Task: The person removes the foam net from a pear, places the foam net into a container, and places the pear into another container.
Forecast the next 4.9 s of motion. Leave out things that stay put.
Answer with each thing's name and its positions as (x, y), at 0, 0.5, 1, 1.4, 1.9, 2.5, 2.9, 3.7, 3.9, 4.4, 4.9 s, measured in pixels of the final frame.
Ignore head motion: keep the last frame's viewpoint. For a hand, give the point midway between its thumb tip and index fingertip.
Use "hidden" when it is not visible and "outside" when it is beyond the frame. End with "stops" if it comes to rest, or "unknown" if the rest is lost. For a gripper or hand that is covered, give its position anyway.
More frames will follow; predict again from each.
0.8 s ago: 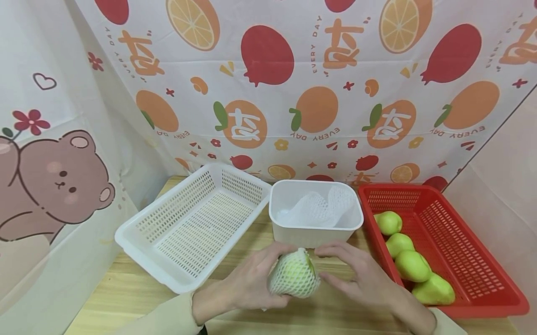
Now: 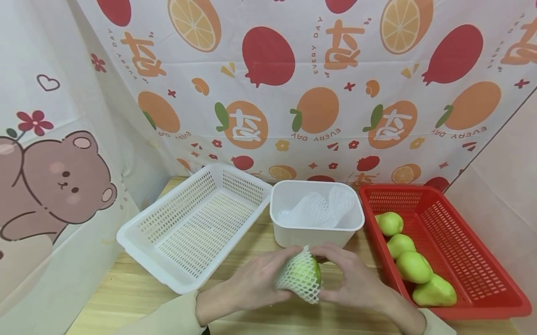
green pear: (304, 274) (308, 274) (320, 266) (327, 264) (346, 259) (357, 261) (364, 261) (368, 264) (370, 263) (375, 259) (387, 251)
white foam net: (300, 275) (302, 275) (306, 267) (302, 264) (299, 252) (298, 234) (301, 206) (292, 192) (293, 194) (294, 200) (286, 202)
left hand: (283, 272) (284, 271) (283, 269) (280, 263) (274, 250) (274, 234) (274, 210) (269, 189) (270, 190) (276, 190) (276, 197)
right hand: (295, 274) (298, 275) (309, 269) (316, 267) (337, 263) (347, 265) (353, 265) (356, 267) (359, 266) (365, 263) (376, 256)

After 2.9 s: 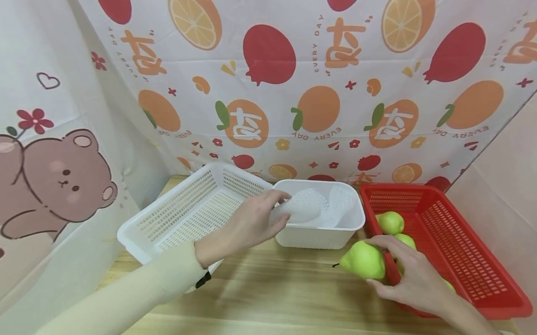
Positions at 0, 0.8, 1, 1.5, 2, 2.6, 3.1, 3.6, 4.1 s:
green pear: (364, 261) (368, 263) (370, 263) (375, 259) (387, 251) (402, 233) (411, 225) (404, 220) (396, 222)
white foam net: (301, 206) (292, 191) (293, 193) (294, 199) (286, 201) stops
left hand: (274, 209) (270, 188) (270, 189) (276, 189) (276, 196) (277, 219) (270, 237) (269, 255) (269, 262)
right hand: (353, 265) (356, 267) (359, 265) (365, 263) (376, 256) (391, 238) (397, 228) (389, 224) (380, 225)

